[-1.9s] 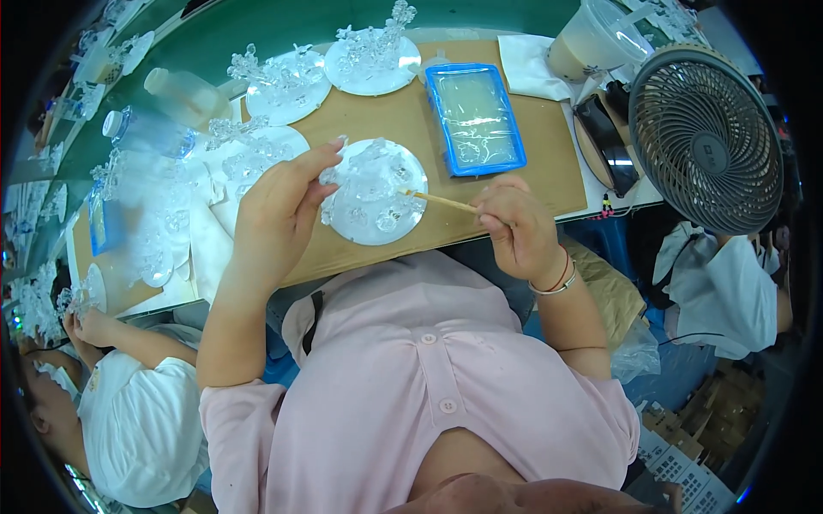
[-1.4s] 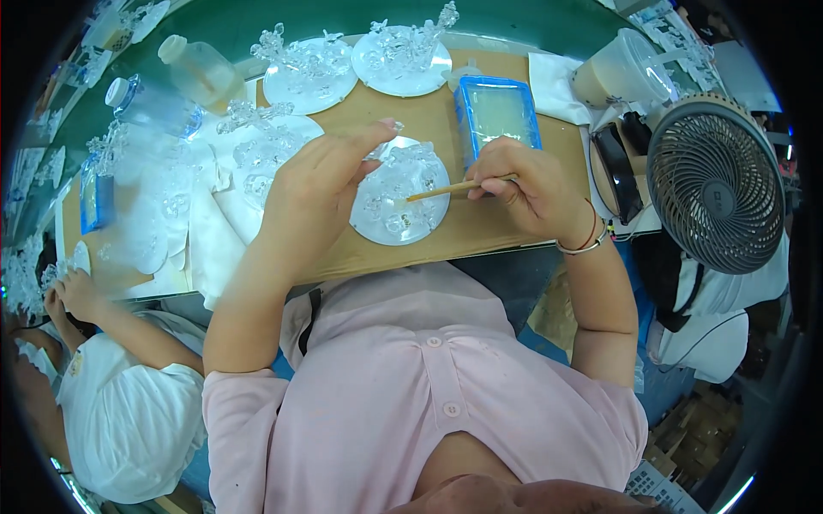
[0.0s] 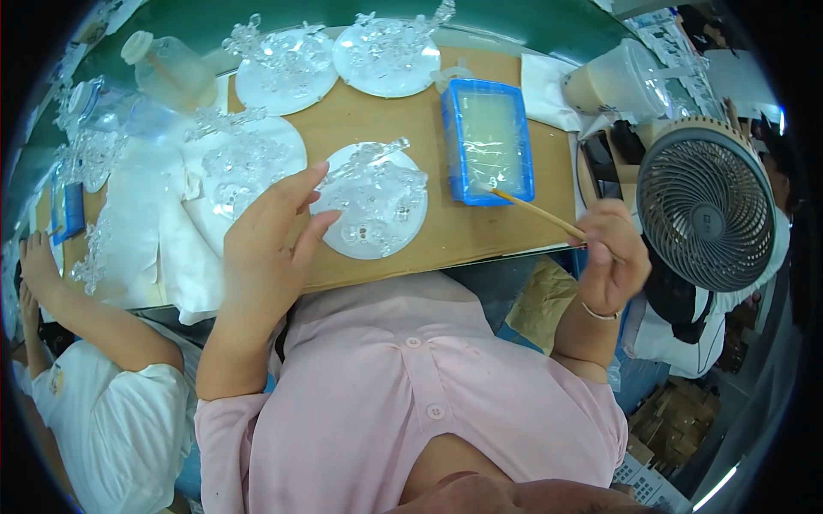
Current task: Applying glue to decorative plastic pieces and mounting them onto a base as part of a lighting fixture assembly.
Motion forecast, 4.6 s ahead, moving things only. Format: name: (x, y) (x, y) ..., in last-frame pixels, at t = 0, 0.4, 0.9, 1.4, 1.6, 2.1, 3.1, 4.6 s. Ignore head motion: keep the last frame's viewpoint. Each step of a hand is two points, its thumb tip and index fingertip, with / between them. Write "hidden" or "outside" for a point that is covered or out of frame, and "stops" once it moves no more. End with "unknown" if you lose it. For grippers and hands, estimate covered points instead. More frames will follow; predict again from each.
wooden glue stick: (547, 216) (450, 246) (427, 228) (423, 228) (424, 222) (447, 221) (385, 227) (439, 223)
white round base with clear plastic ornament: (372, 200) (367, 200) (360, 202) (354, 202) (357, 202) (359, 204) (368, 203) (380, 208)
left hand: (333, 213)/(328, 170) (322, 194)/(325, 169) (326, 192)/(329, 172) (321, 198)/(331, 172) (326, 200)/(337, 168) (324, 204)/(336, 169) (335, 182)/(337, 170) (325, 200)/(329, 184)
right hand: (594, 244)/(589, 231) (493, 276)/(496, 263) (478, 241)/(476, 232) (476, 246)/(469, 241) (474, 230)/(467, 222) (496, 218)/(479, 217) (392, 235)/(397, 232) (445, 241)/(446, 240)

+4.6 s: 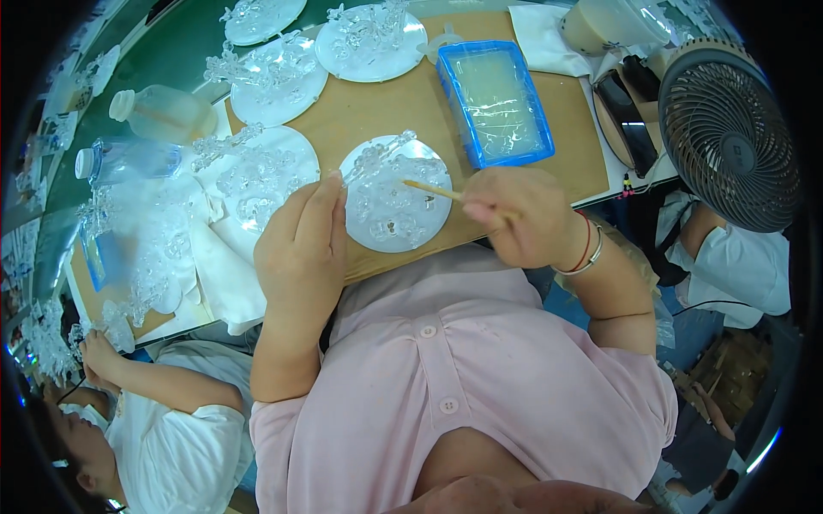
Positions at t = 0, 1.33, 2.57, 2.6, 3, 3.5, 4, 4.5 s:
wooden glue stick: (457, 197) (494, 216) (550, 212) (563, 201) (567, 185) (581, 203) (499, 194) (499, 227)
left hand: (339, 195)/(338, 180) (330, 199)/(308, 147) (381, 232)/(346, 181) (382, 232)/(345, 184) (388, 241)/(338, 184) (388, 238)/(344, 186) (380, 240)/(337, 187) (389, 232)/(342, 187)
right hand: (466, 214)/(466, 213) (505, 230)/(507, 231) (555, 246)/(547, 244) (570, 232)/(561, 231) (584, 186)/(578, 186) (614, 218)/(596, 205) (525, 196)/(514, 195) (524, 228)/(516, 231)

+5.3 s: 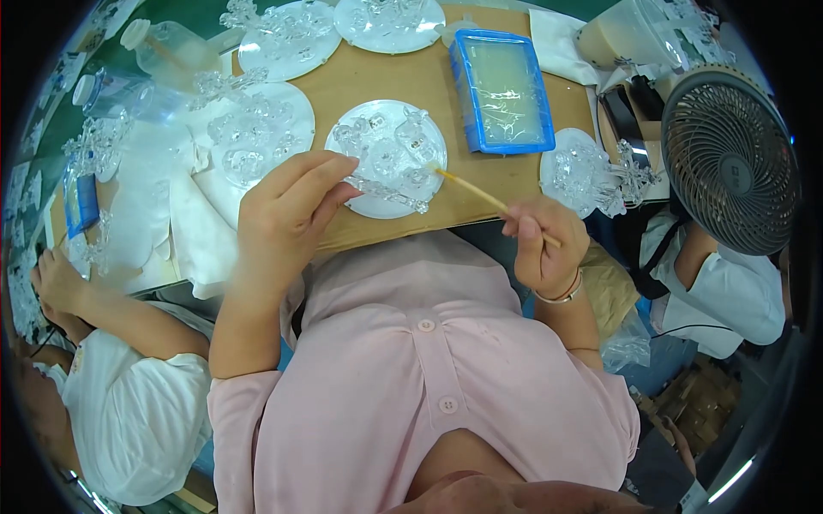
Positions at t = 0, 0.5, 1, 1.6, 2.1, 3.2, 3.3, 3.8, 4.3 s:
wooden glue stick: (492, 202) (472, 221) (444, 212) (483, 223) (562, 176) (511, 182) (505, 211) (483, 226) (468, 244)
white round base with clear plastic ornament: (386, 158) (377, 160) (385, 156) (394, 151) (394, 150) (402, 159) stops
left hand: (351, 187)/(351, 162) (378, 209)/(372, 192) (380, 207)/(374, 190) (399, 200)/(393, 186) (358, 172)/(356, 144) (389, 195)/(381, 183) (395, 196)/(386, 183) (407, 197)/(399, 184) (411, 198)/(404, 182)
right hand: (524, 216)/(512, 210) (488, 237)/(488, 231) (462, 248)/(461, 236) (520, 238)/(511, 231) (590, 188)/(578, 182) (540, 184)/(528, 189) (535, 200)/(523, 205) (516, 227)/(509, 233) (495, 253)/(491, 255)

